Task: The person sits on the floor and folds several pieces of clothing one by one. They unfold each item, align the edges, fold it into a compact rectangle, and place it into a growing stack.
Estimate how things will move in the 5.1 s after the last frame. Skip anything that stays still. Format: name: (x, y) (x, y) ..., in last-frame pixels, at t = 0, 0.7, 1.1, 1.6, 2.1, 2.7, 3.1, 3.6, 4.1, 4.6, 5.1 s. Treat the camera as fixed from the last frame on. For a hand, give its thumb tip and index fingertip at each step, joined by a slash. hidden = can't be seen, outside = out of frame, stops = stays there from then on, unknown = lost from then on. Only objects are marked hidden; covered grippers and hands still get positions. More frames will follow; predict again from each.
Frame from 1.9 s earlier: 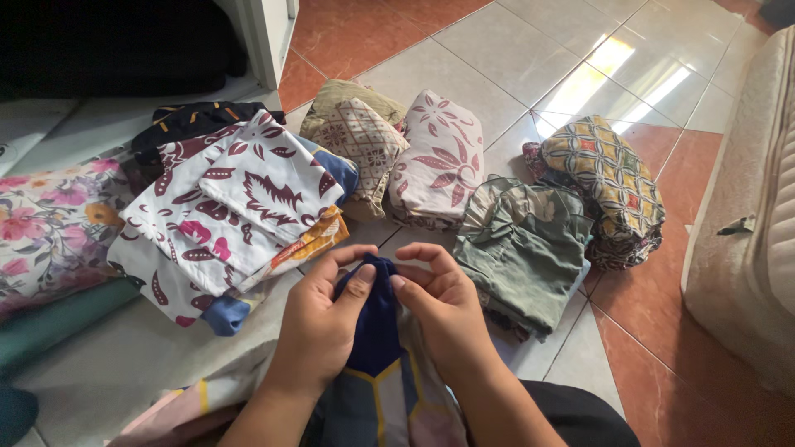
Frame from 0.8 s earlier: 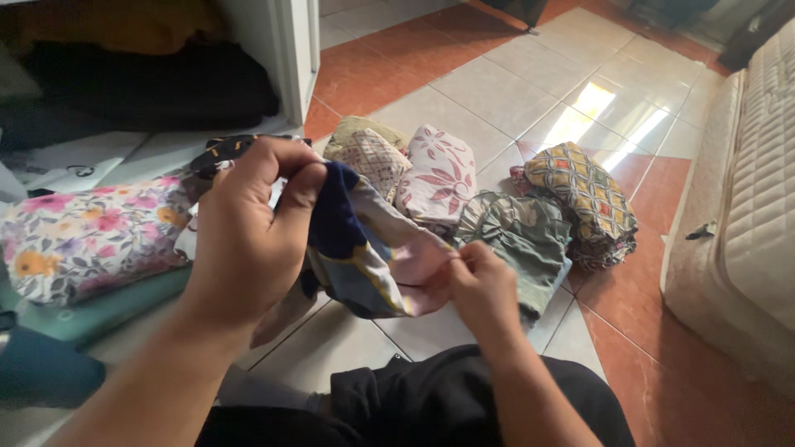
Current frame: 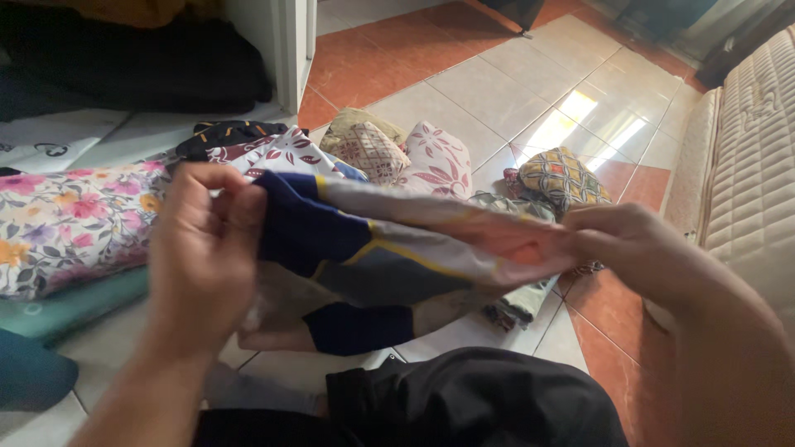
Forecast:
blue, pink and grey hexagon-patterned cloth: (379, 263) (382, 284) (409, 280) (363, 249) (378, 253) (382, 302) (389, 279) (371, 263) (374, 251) (375, 272) (373, 267)
left hand: (262, 188)/(251, 189) (253, 191)/(281, 186) (351, 251)/(374, 267) (269, 197)/(319, 209) (272, 218)/(290, 225) (305, 259)/(317, 244) (280, 242)/(297, 239) (271, 225)/(277, 220) (272, 223)/(267, 208) (289, 226)/(278, 198) (296, 236)/(285, 212)
right hand: (568, 235)/(556, 245) (502, 249)/(482, 231) (501, 209)/(480, 202) (473, 217)/(441, 217) (490, 224)/(468, 221) (474, 256)/(462, 253) (502, 235)/(483, 235) (492, 230)/(480, 230) (493, 224)/(493, 216) (468, 235)/(480, 197) (449, 241)/(481, 206)

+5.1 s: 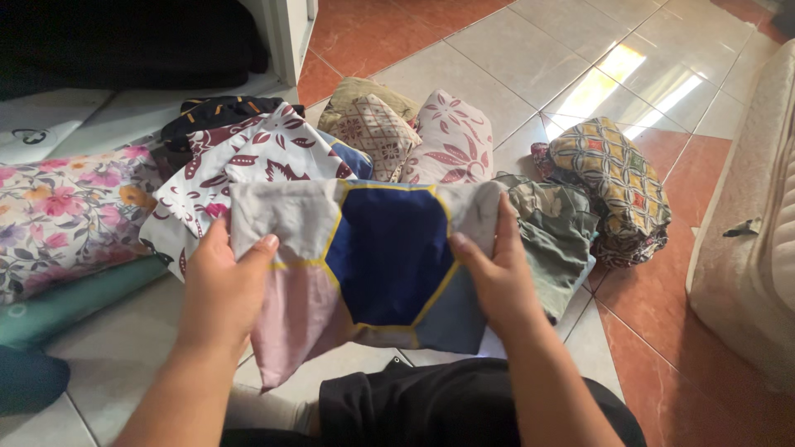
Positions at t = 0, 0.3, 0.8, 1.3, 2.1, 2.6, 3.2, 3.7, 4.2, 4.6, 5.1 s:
blue, pink and grey hexagon-patterned cloth: (366, 271) (377, 264) (365, 265) (367, 275) (400, 262) (405, 264) (376, 280) (357, 260) (353, 283) (355, 284) (365, 268)
left hand: (275, 238)/(263, 208) (358, 283)/(355, 252) (380, 306)/(376, 246) (427, 372)/(417, 300) (338, 276)/(331, 278) (394, 345)/(396, 277) (369, 298)/(358, 286) (273, 241)/(286, 240) (333, 257)/(348, 257) (306, 240)/(313, 245) (222, 213)/(223, 211)
right hand: (456, 240)/(496, 195) (391, 307)/(431, 227) (386, 309)/(414, 231) (415, 267)/(395, 274) (463, 237)/(437, 232) (451, 244)/(418, 248) (393, 274)/(385, 261) (433, 262)/(437, 248) (397, 280)/(364, 274) (426, 272)/(416, 267) (513, 223)/(510, 217)

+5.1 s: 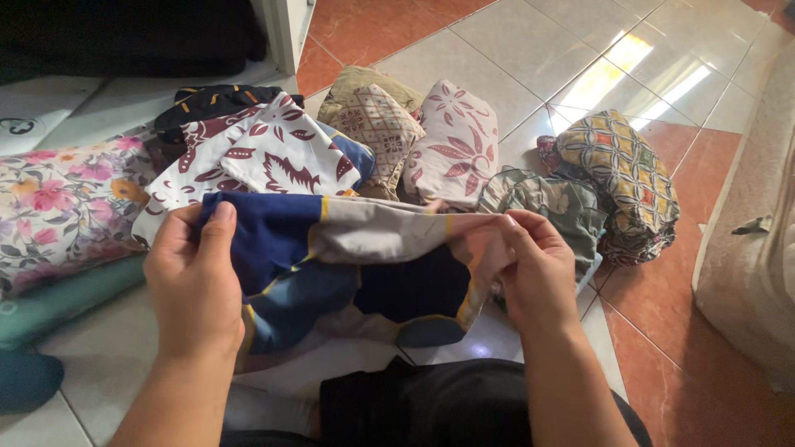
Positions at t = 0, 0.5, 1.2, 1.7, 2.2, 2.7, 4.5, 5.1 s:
blue, pink and grey hexagon-patterned cloth: (366, 267) (377, 286) (377, 296) (353, 273) (326, 271) (137, 325) (234, 236) (336, 307)
left hand: (217, 208)/(218, 206) (280, 236)/(284, 242) (349, 279)/(334, 256) (377, 285)/(376, 289) (217, 254)/(235, 253) outside outside (246, 242)/(266, 246)
right hand: (520, 222)/(517, 215) (545, 219)/(544, 211) (471, 259)/(464, 241) (425, 241)/(420, 233) (428, 187)/(432, 182) (646, 171)/(636, 158) (633, 183)/(616, 163) (449, 235)/(437, 240)

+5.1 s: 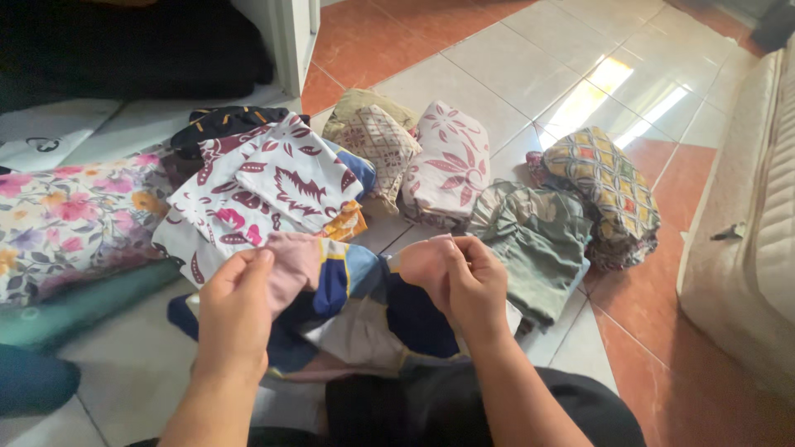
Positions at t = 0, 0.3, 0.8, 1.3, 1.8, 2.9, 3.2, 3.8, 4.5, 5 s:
blue, pink and grey hexagon-patterned cloth: (348, 310) (359, 319) (350, 319) (359, 331) (365, 330) (362, 330) (357, 329) (348, 316) (418, 227) (383, 336)
left hand: (268, 251)/(285, 255) (339, 274)/(352, 274) (304, 262)/(310, 256) (348, 283)/(360, 274) (353, 285)/(367, 275) (356, 287)/(361, 277) (339, 272)/(350, 269) (243, 264)/(252, 256) (182, 70)/(217, 82) (233, 195)/(294, 208)
right hand: (449, 245)/(439, 250) (401, 271)/(395, 271) (405, 267)/(396, 259) (375, 287)/(371, 270) (375, 287)/(371, 270) (370, 300)/(362, 272) (379, 296)/(369, 281) (437, 326)/(427, 270) (672, 154)/(671, 142) (521, 239)/(497, 231)

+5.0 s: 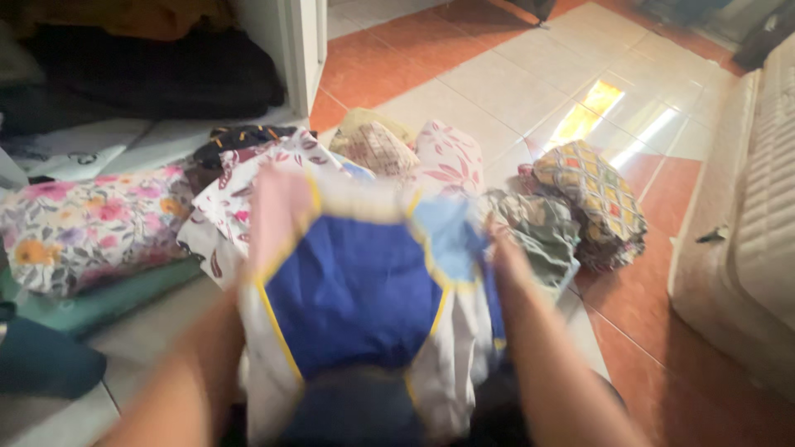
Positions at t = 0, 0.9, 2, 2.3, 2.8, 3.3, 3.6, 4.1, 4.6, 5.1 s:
blue, pink and grey hexagon-patterned cloth: (366, 304) (364, 269) (353, 249) (348, 234) (353, 275) (365, 237) (368, 235) (369, 241) (355, 275) (345, 250)
left hand: (222, 161)/(280, 177) (265, 240)/(273, 237) (243, 240)/(249, 225) (228, 243)/(232, 213) (276, 234)/(273, 209) (386, 298)/(388, 239) (365, 283)/(330, 222) (345, 275)/(348, 227) (279, 234)/(286, 221) (215, 214)/(236, 200)
right hand: (499, 218)/(478, 212) (457, 246)/(438, 236) (468, 239)/(471, 199) (477, 237)/(475, 210) (454, 222)/(452, 230) (396, 267)/(388, 250) (380, 284)/(365, 261) (354, 291)/(375, 251) (425, 253)/(419, 241) (495, 210)/(457, 207)

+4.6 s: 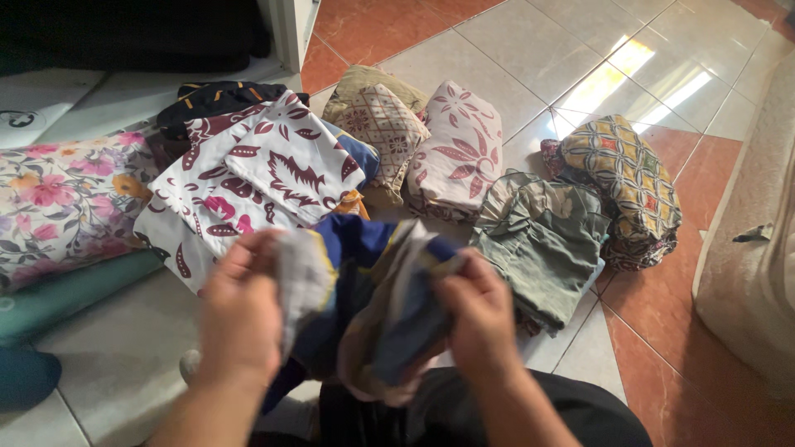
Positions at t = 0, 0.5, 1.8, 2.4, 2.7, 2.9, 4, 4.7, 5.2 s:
blue, pink and grey hexagon-patterned cloth: (360, 304) (350, 279) (410, 291) (385, 296) (335, 278) (334, 281) (371, 282) (380, 288) (357, 286)
left hand: (269, 253)/(278, 236) (187, 237)/(214, 218) (276, 264)/(292, 265) (354, 305)/(365, 273) (279, 252)/(297, 232) (271, 250)/(294, 234) (308, 274)/(326, 252) (326, 297)/(296, 226) (274, 288)/(231, 190)
right hand: (444, 278)/(437, 262) (531, 230)/(484, 223) (482, 223)/(434, 231) (413, 312)/(418, 250) (442, 265)/(416, 250) (411, 274)/(388, 271) (449, 277)/(429, 249) (461, 258)/(441, 241) (500, 243)/(470, 247)

